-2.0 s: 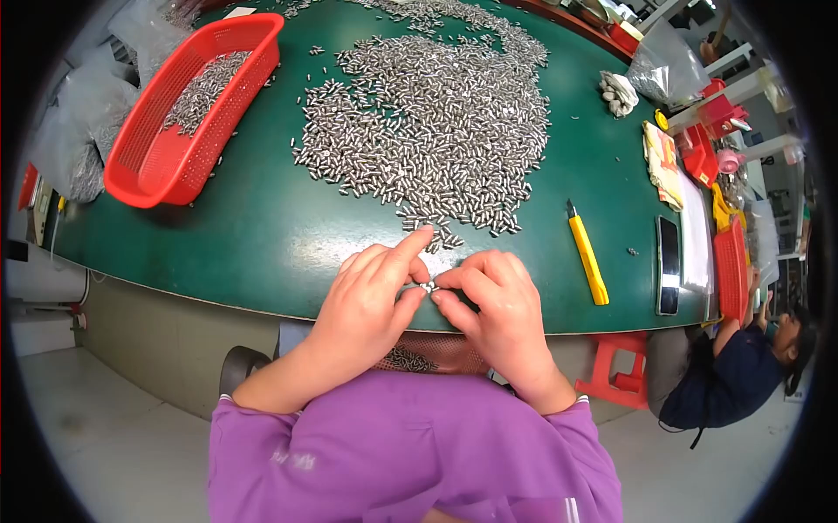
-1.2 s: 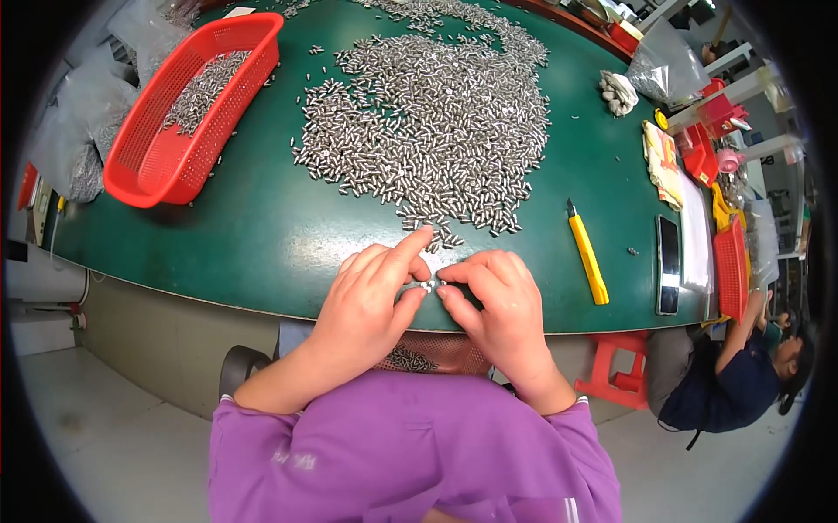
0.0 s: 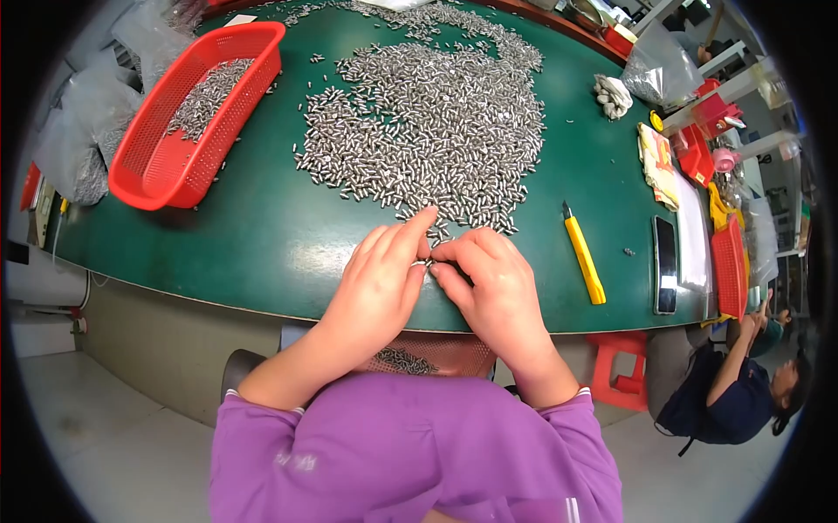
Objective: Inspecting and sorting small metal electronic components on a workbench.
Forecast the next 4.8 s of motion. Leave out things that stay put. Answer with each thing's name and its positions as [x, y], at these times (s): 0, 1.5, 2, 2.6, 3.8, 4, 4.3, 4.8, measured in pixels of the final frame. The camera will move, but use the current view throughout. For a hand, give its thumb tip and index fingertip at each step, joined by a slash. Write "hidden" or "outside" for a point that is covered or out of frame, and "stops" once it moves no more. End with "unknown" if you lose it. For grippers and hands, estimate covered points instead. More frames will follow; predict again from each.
small bunch of silver metal components: [424, 263] [436, 284] [431, 283] [430, 287] [426, 288] stops
left hand: [412, 267]/[435, 209] [422, 290]/[444, 238] [417, 291]/[434, 222] [416, 291]/[428, 231] [415, 291]/[427, 241] [412, 293]/[424, 239] [411, 297]/[421, 236] [395, 287]/[403, 220]
right hand: [443, 270]/[444, 254] [451, 293]/[454, 285] [449, 289]/[441, 274] [437, 292]/[443, 281] [444, 295]/[445, 288] [443, 296]/[444, 289] [445, 293]/[441, 281] [435, 297]/[433, 268]

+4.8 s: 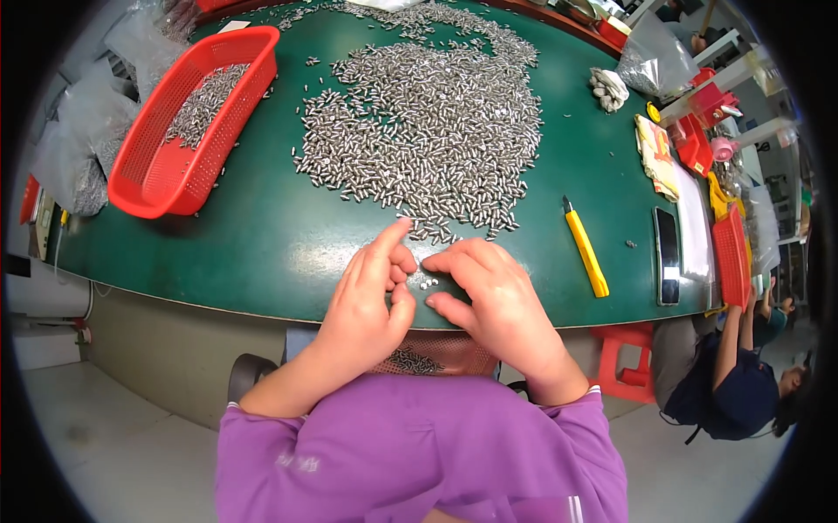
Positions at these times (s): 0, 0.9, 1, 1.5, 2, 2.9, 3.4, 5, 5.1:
pink mesh basket: [436, 353] [436, 353] [426, 347] [424, 323] [435, 345] stops
small bunch of silver metal components: hidden hidden hidden hidden hidden [444, 262] [439, 276] [436, 285] [436, 285]
left hand: [398, 287]/[405, 219] [392, 272]/[402, 211] [394, 268]/[407, 208] [400, 239]/[411, 187] [396, 262]/[389, 200] [423, 281]/[440, 208] [413, 276]/[449, 224] [418, 290]/[439, 233] [418, 291]/[437, 233]
right hand: [439, 296]/[435, 266] [476, 363]/[517, 322] [461, 352]/[498, 318] [479, 314]/[492, 307] [486, 372]/[494, 358] [460, 280]/[462, 261] [458, 288]/[456, 272] [449, 296]/[454, 283] [448, 297]/[452, 285]

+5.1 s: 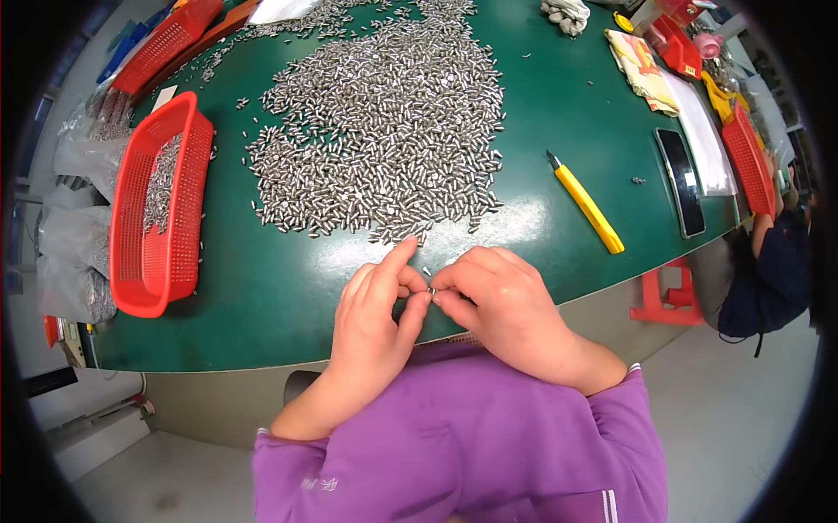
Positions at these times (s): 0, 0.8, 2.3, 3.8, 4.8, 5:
left hand: [419, 297]/[416, 239] [414, 308]/[419, 247] [410, 305]/[413, 242] [407, 308]/[409, 244] [384, 286]/[375, 225] [402, 269]/[389, 207]
right hand: [449, 298]/[448, 287] [450, 305]/[449, 291] [457, 297]/[451, 287] [451, 303]/[459, 295] [450, 359]/[440, 344] [452, 319]/[446, 300]

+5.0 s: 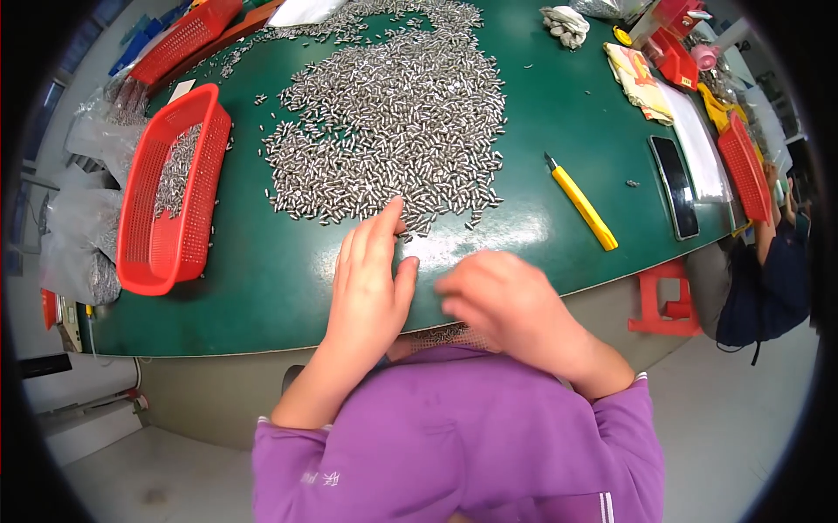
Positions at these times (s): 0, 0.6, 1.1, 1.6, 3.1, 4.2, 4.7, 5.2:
small bunch of silver metal components: hidden [419, 259] [418, 266] [417, 268] [411, 274] [406, 285] stops
left hand: [407, 261]/[398, 199] [404, 269]/[394, 199] [411, 276]/[402, 210] [406, 278]/[396, 212] [410, 279]/[403, 218] [401, 293]/[395, 232] [402, 291]/[404, 235] [402, 291]/[403, 236]
right hand: [453, 307]/[448, 287] [439, 263]/[434, 251] [443, 271]/[433, 255] [435, 275]/[431, 258] [430, 271]/[431, 265] [424, 290]/[424, 279] stops

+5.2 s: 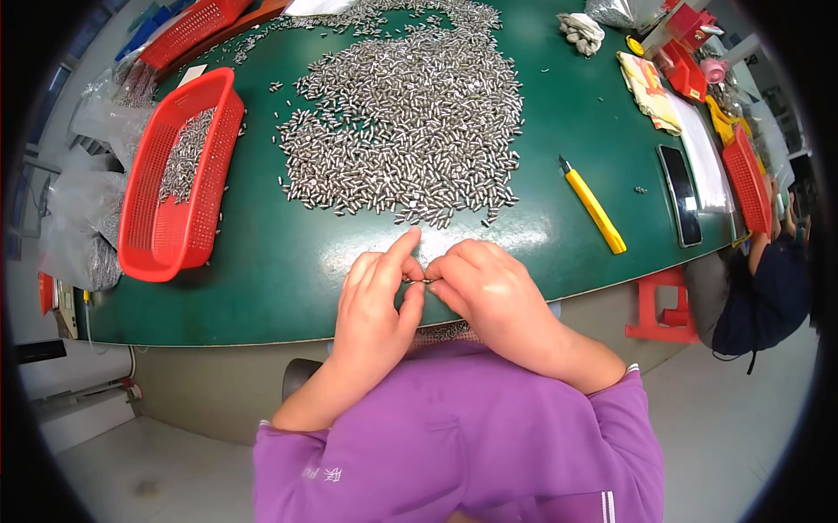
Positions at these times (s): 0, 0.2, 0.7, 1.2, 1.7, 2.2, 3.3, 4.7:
left hand: [412, 287]/[417, 231] [413, 288]/[418, 232] [413, 287]/[417, 233] [409, 292]/[413, 233] [406, 289]/[408, 232] [406, 284]/[406, 226] [405, 277]/[396, 226] [409, 278]/[401, 230]
right hand: [441, 288]/[441, 279] [440, 286]/[439, 278] [440, 286]/[440, 276] [440, 283]/[440, 273] [432, 289]/[433, 272] [447, 325]/[443, 310] [430, 277]/[436, 268] [430, 276]/[435, 268]

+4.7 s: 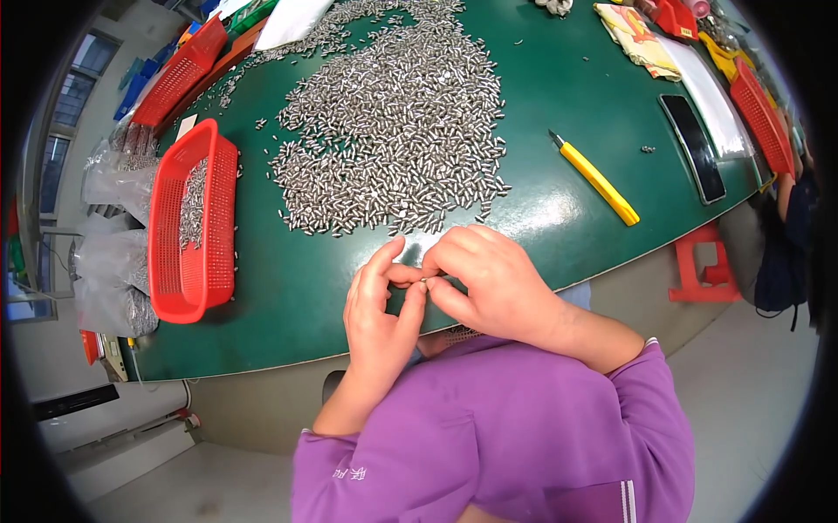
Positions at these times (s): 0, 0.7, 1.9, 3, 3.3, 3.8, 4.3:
left hand: [418, 283]/[399, 240] [415, 281]/[395, 239] [384, 280]/[384, 273] [424, 289]/[418, 245] [419, 295]/[410, 245] [418, 289]/[403, 234] [406, 285]/[381, 227]
right hand: [435, 279]/[437, 272] [437, 271]/[443, 266] [489, 236]/[490, 223] [454, 288]/[444, 277] [450, 286]/[437, 274] [452, 280]/[431, 270] [446, 279]/[439, 263]

